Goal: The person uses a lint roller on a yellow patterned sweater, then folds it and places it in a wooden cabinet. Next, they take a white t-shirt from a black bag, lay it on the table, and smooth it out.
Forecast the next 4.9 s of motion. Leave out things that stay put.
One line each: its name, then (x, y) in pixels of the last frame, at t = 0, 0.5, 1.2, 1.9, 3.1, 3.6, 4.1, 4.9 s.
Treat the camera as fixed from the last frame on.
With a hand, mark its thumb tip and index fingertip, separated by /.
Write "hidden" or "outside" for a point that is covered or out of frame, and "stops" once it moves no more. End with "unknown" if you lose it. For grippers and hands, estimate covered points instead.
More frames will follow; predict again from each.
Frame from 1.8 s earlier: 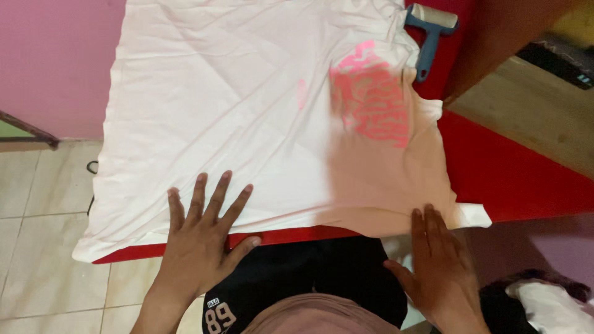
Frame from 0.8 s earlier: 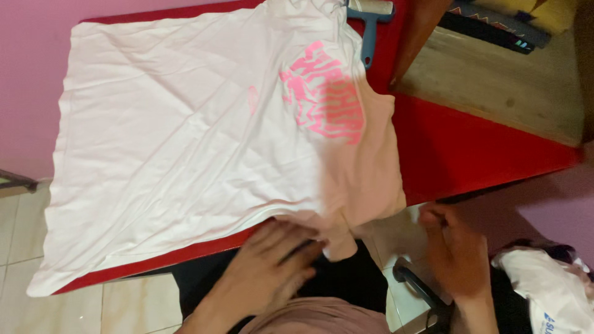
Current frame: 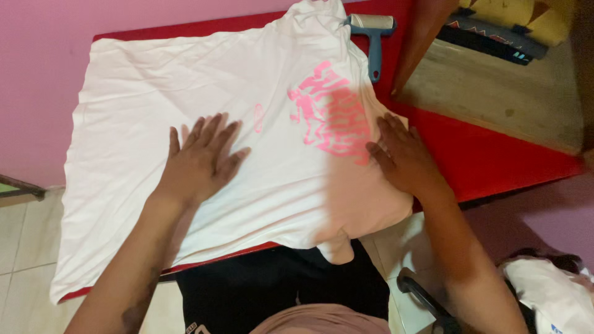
white t-shirt with pink print: (241, 139) (231, 138) (217, 157) (206, 160) (209, 157) (214, 161) (216, 153) (230, 149)
left hand: (241, 159)/(232, 123) (178, 140)/(154, 111) (281, 53)/(279, 40) outside (299, 46)/(307, 42) (305, 17)/(300, 14) (322, 76)/(332, 66) (365, 166)/(395, 166)
right hand: (373, 148)/(385, 117) (351, 145)/(375, 115) (335, 118)/(351, 101) (338, 74)/(343, 77) (338, 67)/(347, 72) (343, 68)/(352, 73) (362, 194)/(375, 196) (381, 223)/(385, 226)

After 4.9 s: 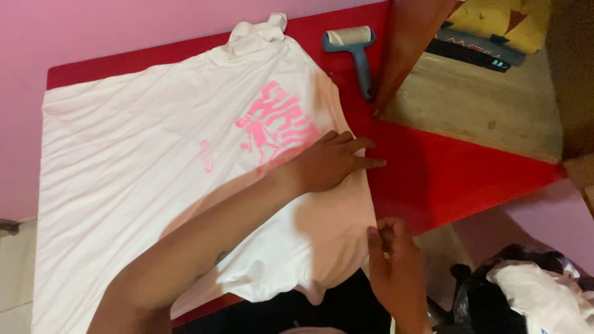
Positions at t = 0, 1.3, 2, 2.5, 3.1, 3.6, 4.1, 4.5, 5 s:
white t-shirt with pink print: (202, 176) (192, 172) (130, 181) (118, 198) (114, 208) (104, 218) (72, 226) (90, 223) (103, 203)
left hand: (346, 171)/(376, 167) (302, 304)/(311, 248) (124, 320)/(116, 295) outside/(88, 320) (174, 329)/(173, 306) outside/(152, 324) outside outside outside
right hand: (370, 229)/(374, 231) (306, 250)/(307, 202) (199, 296)/(195, 279) (212, 310)/(201, 299) (116, 231)/(76, 220) (76, 270)/(31, 261) outside outside (171, 267)/(133, 223)

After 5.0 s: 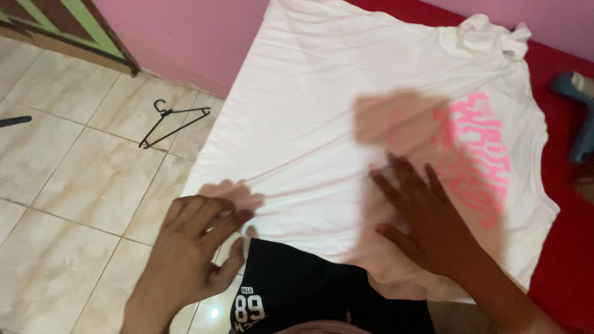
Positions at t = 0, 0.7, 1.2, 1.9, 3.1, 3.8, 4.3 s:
white t-shirt with pink print: (381, 144) (390, 147) (399, 147) (391, 145) (382, 173) (378, 189) (372, 186)
left hand: (240, 242)/(249, 214) (416, 258)/(419, 198) (354, 166)/(348, 112) (318, 92)/(311, 60) (340, 60)/(342, 35) (316, 43)/(316, 13) (288, 20)/(300, 7)
right hand: (374, 232)/(373, 174) (454, 250)/(478, 206) (433, 223)/(458, 176) (370, 176)/(380, 120) (375, 100)/(389, 62) (371, 85)/(387, 48) (369, 85)/(381, 47)

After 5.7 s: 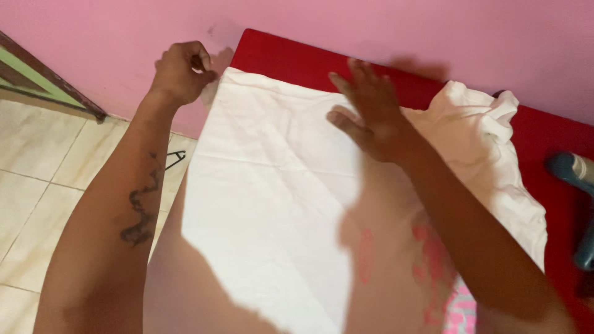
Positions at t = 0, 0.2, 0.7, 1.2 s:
white t-shirt with pink print: (351, 255) (349, 254) (329, 249) (312, 241)
left hand: (210, 75)/(208, 72) (249, 66)/(257, 49) (391, 124)/(391, 108) (431, 91)/(424, 67)
right hand: (332, 116)/(336, 76) (447, 100)/(460, 109) (488, 142)/(496, 115) (482, 200)/(502, 165)

